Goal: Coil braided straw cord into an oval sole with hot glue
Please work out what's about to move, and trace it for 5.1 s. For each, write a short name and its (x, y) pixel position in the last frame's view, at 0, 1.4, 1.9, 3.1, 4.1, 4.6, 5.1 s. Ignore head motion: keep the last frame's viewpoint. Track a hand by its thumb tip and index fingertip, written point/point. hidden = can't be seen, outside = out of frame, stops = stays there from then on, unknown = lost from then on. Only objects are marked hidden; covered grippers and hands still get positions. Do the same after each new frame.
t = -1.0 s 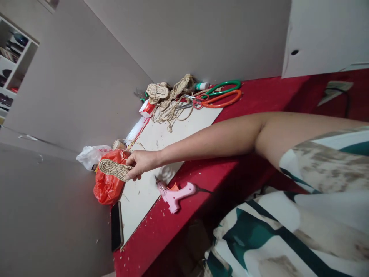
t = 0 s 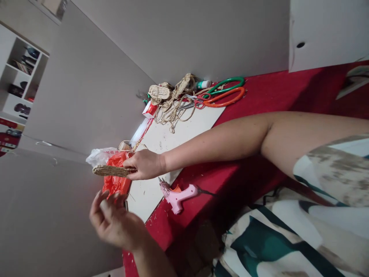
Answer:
coiled oval straw sole: (112, 171) (114, 186) (135, 181) (136, 176) (133, 182) (121, 180) (124, 180)
loose braided straw cord: (142, 147) (143, 160) (141, 153) (141, 153) (141, 153) (139, 173) (140, 171)
left hand: (115, 193)/(113, 184) (109, 191)/(115, 181) (127, 182)/(135, 174) (127, 180)/(137, 172) (134, 187)/(137, 178) (128, 181)/(124, 177) (132, 181)/(127, 177)
right hand: (129, 177)/(133, 174) (136, 196)/(145, 195) (124, 180)/(133, 180) (127, 171)/(134, 175) (126, 174)/(130, 178) (134, 181)/(137, 176) (137, 181)/(135, 178)

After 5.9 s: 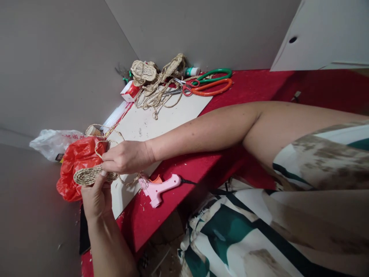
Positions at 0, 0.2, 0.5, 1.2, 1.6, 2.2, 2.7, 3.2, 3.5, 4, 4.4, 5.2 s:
coiled oval straw sole: (92, 175) (92, 177) (92, 177) (93, 176) (95, 178) (98, 178) (90, 182) (68, 194) (67, 196) (77, 189) (84, 183) (89, 180)
pink hot glue gun: (158, 189) (158, 189) (158, 189) (158, 189) (158, 189) (158, 189) (158, 189) (155, 192) (124, 155) (128, 173) (127, 159) (125, 157)
loose braided straw cord: (107, 148) (106, 147) (105, 146) (104, 146) (100, 149) (97, 152) (91, 160) (113, 142) stops
left hand: (107, 170)/(100, 167) (104, 172)/(98, 169) (99, 173)/(93, 167) (101, 171)/(98, 170) (101, 170)/(98, 168) (102, 171)/(100, 170) (97, 172)/(97, 171) (74, 181)/(76, 184) (72, 182)/(77, 188) (82, 177)/(84, 180) (87, 174)/(91, 180) (90, 173)/(96, 175)
right hand: (110, 166)/(112, 171) (108, 169)/(111, 169) (108, 170)/(104, 171) (113, 179)/(107, 172) (110, 182)/(106, 171) (110, 183)/(106, 171) (109, 183)/(98, 168) (167, 194)/(154, 186) (133, 179)/(115, 171) (129, 191)/(132, 189) (128, 174)/(135, 172) (127, 172)/(138, 171)

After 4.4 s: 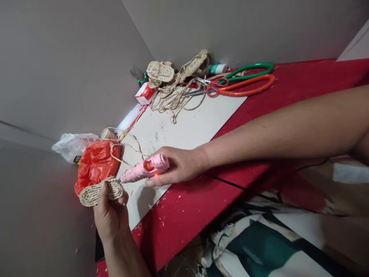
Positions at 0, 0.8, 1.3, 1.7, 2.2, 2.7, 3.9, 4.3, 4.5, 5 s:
coiled oval straw sole: (101, 192) (106, 190) (107, 187) (106, 188) (105, 190) (106, 189) (106, 188) (106, 188) (105, 189) (92, 199)
pink hot glue gun: (146, 168) (145, 167) (145, 166) (145, 166) (147, 168) (147, 169) (148, 175) (148, 177) (149, 184) (164, 190)
left hand: (105, 183)/(107, 188) (108, 182)/(113, 184) (107, 181)/(112, 182) (107, 181)/(112, 181) (104, 183)/(109, 183) (102, 184)/(106, 185) (104, 182)/(106, 186) (104, 181)/(106, 182) (103, 183)/(106, 186) (102, 186)/(100, 188)
right hand: (148, 187)/(156, 184) (149, 185)/(159, 183) (149, 186)/(161, 180) (149, 188)/(162, 181) (150, 187)/(167, 176) (150, 190)/(164, 181) (153, 190)/(169, 180) (154, 194)/(169, 182) (157, 198)/(170, 188) (180, 195)/(166, 182)

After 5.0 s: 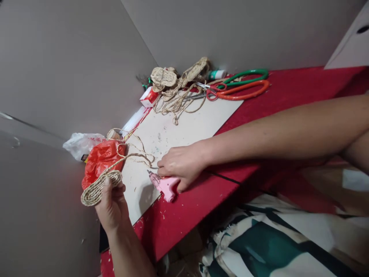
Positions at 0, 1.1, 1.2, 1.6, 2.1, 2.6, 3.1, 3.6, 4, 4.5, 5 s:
coiled oval straw sole: (101, 189) (110, 185) (110, 184) (110, 184) (111, 183) (112, 185) (115, 188) (117, 174) (133, 168) (136, 182) (141, 182)
loose braided straw cord: (136, 154) (127, 154) (127, 153) (128, 155) (130, 152) (130, 152) (130, 148) (135, 135) (127, 144) (130, 146) (131, 145)
left hand: (110, 178)/(108, 180) (121, 176)/(117, 175) (121, 176)/(117, 175) (121, 175)/(117, 175) (118, 173)/(117, 172) (126, 171)/(120, 168) (126, 172)/(111, 172) (136, 170)/(130, 164) (115, 174)/(114, 171) (119, 174)/(119, 173) (125, 174)/(126, 174)
right hand: (180, 190)/(167, 178) (138, 172)/(131, 173) (139, 173)/(131, 173) (137, 176)/(125, 172) (135, 174)/(125, 166) (134, 172)/(130, 168) (131, 172)/(133, 172) (128, 161)/(130, 161) (137, 158)/(138, 157) (136, 173)/(138, 173) (136, 176)/(136, 176)

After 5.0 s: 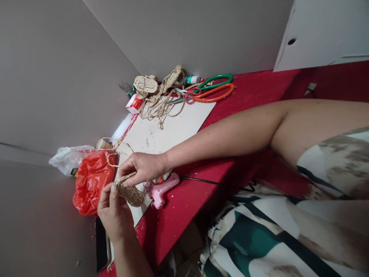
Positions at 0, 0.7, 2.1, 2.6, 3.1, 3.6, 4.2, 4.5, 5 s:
coiled oval straw sole: (130, 192) (125, 190) (129, 173) (130, 180) (125, 184) (129, 187) (130, 185) (133, 187) (118, 197)
loose braided straw cord: (118, 156) (117, 154) (115, 157) (115, 157) (115, 157) (115, 157) (115, 157) (115, 157) (117, 168)
left hand: (114, 186)/(116, 186) (102, 186)/(121, 173) unknown
right hand: (125, 186)/(125, 186) (121, 183)/(120, 181) (126, 163)/(129, 163) (125, 170)/(128, 169) (118, 172)/(122, 173) (119, 176)/(122, 176) (119, 178)/(123, 179) (123, 183)/(124, 182) (125, 180)/(119, 175)

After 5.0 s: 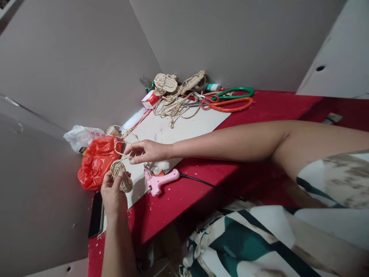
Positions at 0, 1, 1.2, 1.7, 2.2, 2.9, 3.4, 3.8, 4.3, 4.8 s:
coiled oval straw sole: (122, 176) (131, 169) (131, 169) (123, 171) (120, 165) hidden hidden hidden hidden hidden
pink hot glue gun: (159, 181) (159, 181) (159, 181) (159, 181) (159, 181) (165, 188) (137, 81) (152, 124) (154, 131) (152, 137)
loose braided straw cord: (125, 152) (134, 152) (132, 152) (130, 153) (130, 154) stops
left hand: (123, 171)/(118, 170) (124, 163)/(126, 162) (119, 163)/(123, 161) (109, 166)/(110, 170) (109, 166)/(117, 175) (117, 166)/(119, 167) (123, 168)/(123, 167) (126, 166)/(126, 164) (125, 163)/(132, 170) (132, 163)/(132, 160)
right hand: (131, 163)/(127, 158) (142, 156)/(144, 156) (143, 159)/(144, 160) (142, 160)/(143, 162) (143, 165)/(143, 166) (179, 190)/(173, 182) (134, 114)/(134, 109) (149, 133)/(151, 134) (152, 140)/(151, 136) (150, 146)/(158, 143)

